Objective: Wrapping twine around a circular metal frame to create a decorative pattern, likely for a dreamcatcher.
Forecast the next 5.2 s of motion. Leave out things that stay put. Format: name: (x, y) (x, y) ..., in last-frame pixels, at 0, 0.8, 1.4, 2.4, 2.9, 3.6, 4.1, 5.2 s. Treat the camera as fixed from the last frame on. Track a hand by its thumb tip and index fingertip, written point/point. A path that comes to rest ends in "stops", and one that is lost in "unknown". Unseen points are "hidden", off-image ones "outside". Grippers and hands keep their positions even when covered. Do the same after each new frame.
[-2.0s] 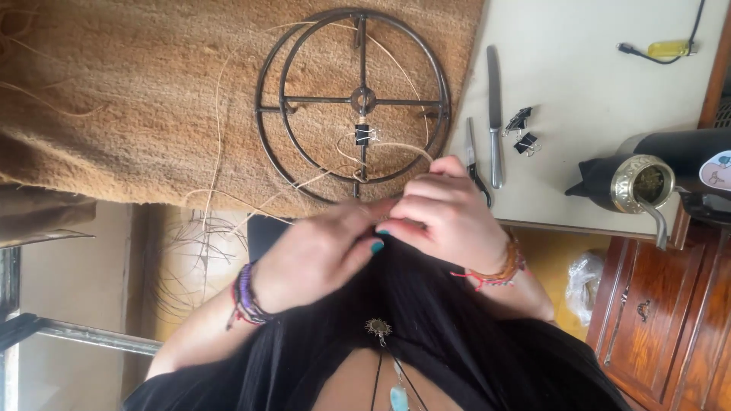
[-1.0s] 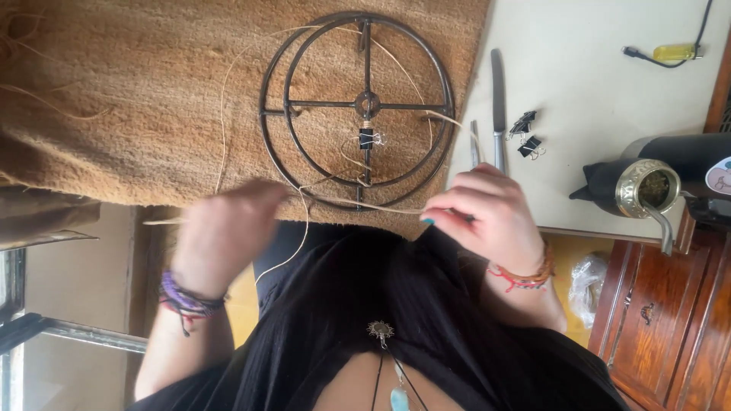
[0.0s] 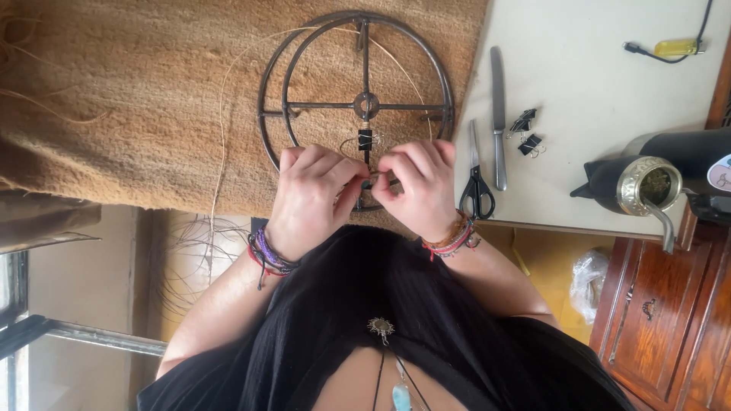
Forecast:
long tan twine strand: (372, 175) (390, 196) (379, 188) (363, 190) (385, 208) (363, 183) (343, 208) (404, 252)
left hand: (361, 179)/(361, 176) (329, 195)/(312, 213) (267, 177)/(263, 179) (273, 162)/(264, 159) (365, 234)/(383, 218) (257, 191)/(258, 189) (244, 191)/(237, 196) (390, 254)/(405, 205)
right hand: (386, 171)/(381, 170) (460, 195)/(470, 207) (479, 184)/(498, 207) (422, 199)/(445, 211) (385, 218)/(411, 220) (454, 196)/(464, 198) (430, 217)/(422, 208) (395, 240)/(408, 232)

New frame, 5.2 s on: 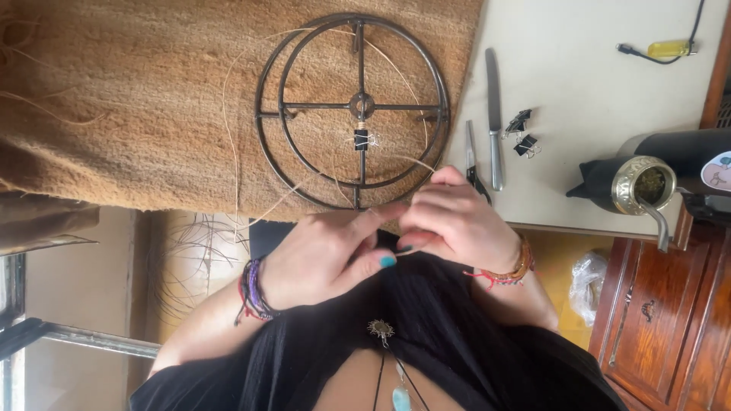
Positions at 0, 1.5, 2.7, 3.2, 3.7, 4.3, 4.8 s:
long tan twine strand: (402, 250) (365, 197) (361, 183) (351, 161) (366, 193) (301, 178) (328, 169)
left hand: (388, 251)/(402, 203) (300, 210)/(311, 194) (352, 215)/(360, 187) (244, 170)/(239, 185) (275, 189)/(279, 187) (271, 185)/(293, 172) (339, 144)/(347, 142)
right hand: (392, 238)/(406, 231) (415, 206)/(440, 214) (363, 181)/(386, 184) (446, 149)/(462, 166) (464, 173)/(476, 190) (404, 154)/(401, 146) (362, 135)/(378, 145)

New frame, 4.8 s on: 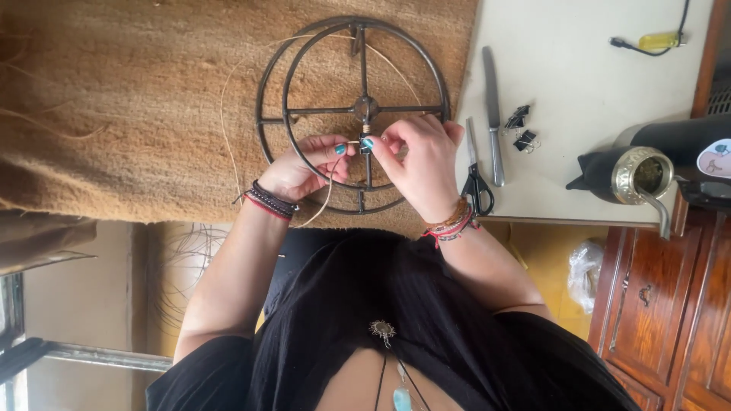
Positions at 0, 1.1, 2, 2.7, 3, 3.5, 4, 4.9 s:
circular metal frame: (365, 108) (365, 106) (344, 103) (328, 104) stops
long tan twine strand: (333, 174) (340, 188) (325, 195) (328, 187) (330, 193) (308, 180) (328, 181) (362, 157)
black binder clip: (367, 144) (461, 91) (465, 83) stops
left hand: (343, 148)/(351, 146) (353, 143)/(359, 144) (322, 142)/(331, 139) (330, 145)/(335, 148) (317, 161)/(324, 130) (147, 199)/(193, 233) (283, 200)/(299, 179) (344, 139)/(353, 128)
right hand: (369, 138)/(385, 148) (470, 90)/(471, 91) (414, 123)/(400, 91) (349, 145)/(336, 121) (342, 138)/(338, 152) (346, 139)/(349, 153) (345, 134)/(351, 155) (384, 127)/(379, 135)

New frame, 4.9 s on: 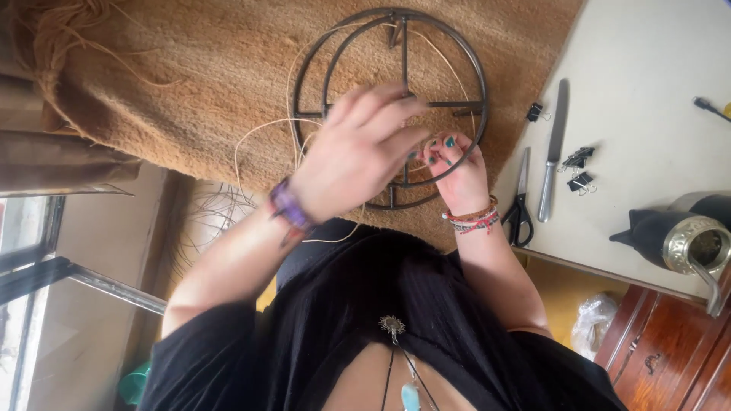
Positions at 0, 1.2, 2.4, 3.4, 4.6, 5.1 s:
long tan twine strand: (418, 163) (385, 158) (439, 169) (404, 156) (389, 144) (393, 158)
left hand: (411, 143)/(422, 135) (374, 136)/(348, 160) (432, 151)/(419, 147) (404, 147)/(373, 163) (376, 150)/(344, 163) (390, 161)/(377, 167)
right hand: (444, 139)/(436, 145) (396, 145)/(387, 151) (456, 139)/(448, 145) (403, 134)/(402, 140) (401, 145)/(384, 144) (404, 144)/(401, 146)

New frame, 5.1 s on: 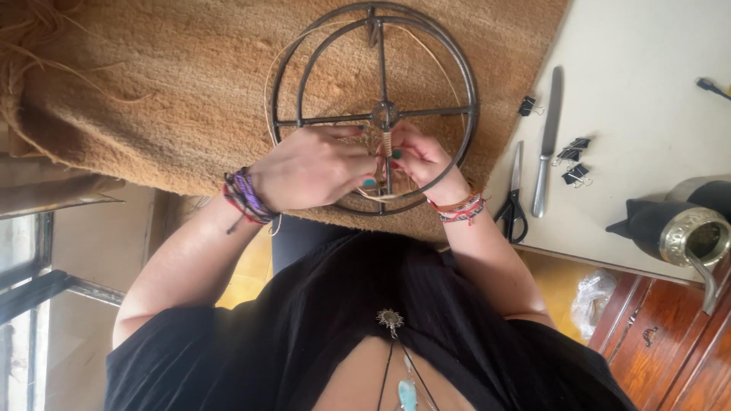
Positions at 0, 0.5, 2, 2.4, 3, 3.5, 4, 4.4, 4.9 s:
long tan twine strand: (379, 167) (418, 155) (406, 163) (395, 174) (386, 175) (404, 164) (413, 172) (412, 182) (406, 179)
left hand: (374, 175)/(361, 181) (406, 164)/(394, 159) (373, 148)/(351, 176) (347, 158)/(347, 182) (377, 178)/(353, 184) (393, 151)/(403, 143) (401, 181)/(401, 178) (411, 189)/(399, 193) (413, 185)/(405, 189)
right hand: (391, 149)/(388, 150) (447, 152)/(447, 160) (471, 166)/(466, 172) (430, 154)/(418, 164) (387, 157)/(376, 151) (428, 153)/(416, 149) (435, 160)/(423, 170) (413, 165)/(404, 176) (398, 167)/(377, 160)

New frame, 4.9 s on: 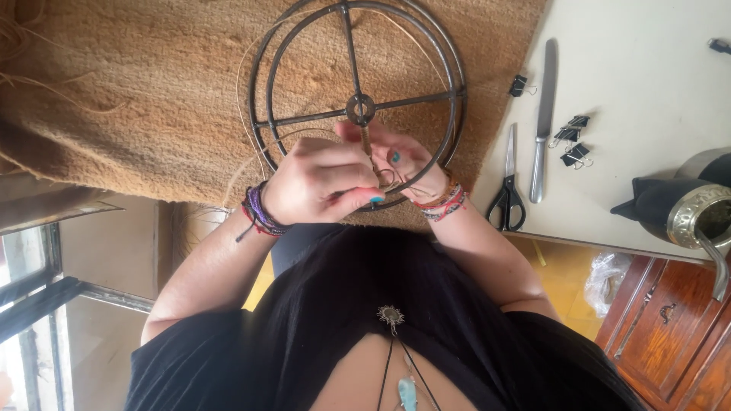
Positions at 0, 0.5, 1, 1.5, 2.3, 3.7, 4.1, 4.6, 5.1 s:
long tan twine strand: (384, 178) (374, 187) (371, 179) (399, 194) (395, 180) (372, 192) (374, 187) stops
black binder clip: (519, 86) (519, 86) (519, 86) (519, 86) (519, 86) (519, 86) (519, 86) (515, 87) (407, 158)
left hand: (380, 190)/(375, 192) (359, 200)/(331, 197) (358, 178)/(337, 180) (385, 188)/(378, 198) (378, 181)/(381, 178) (342, 176)/(341, 181) (351, 173)/(342, 178) stops
right hand: (379, 163)/(358, 156) (381, 173)/(353, 174) (369, 158)/(358, 154) (365, 157)/(358, 170) (410, 138)/(398, 153) (381, 198)/(378, 184) (402, 189)/(394, 163) (535, 81)/(535, 88) (430, 156)/(420, 159)

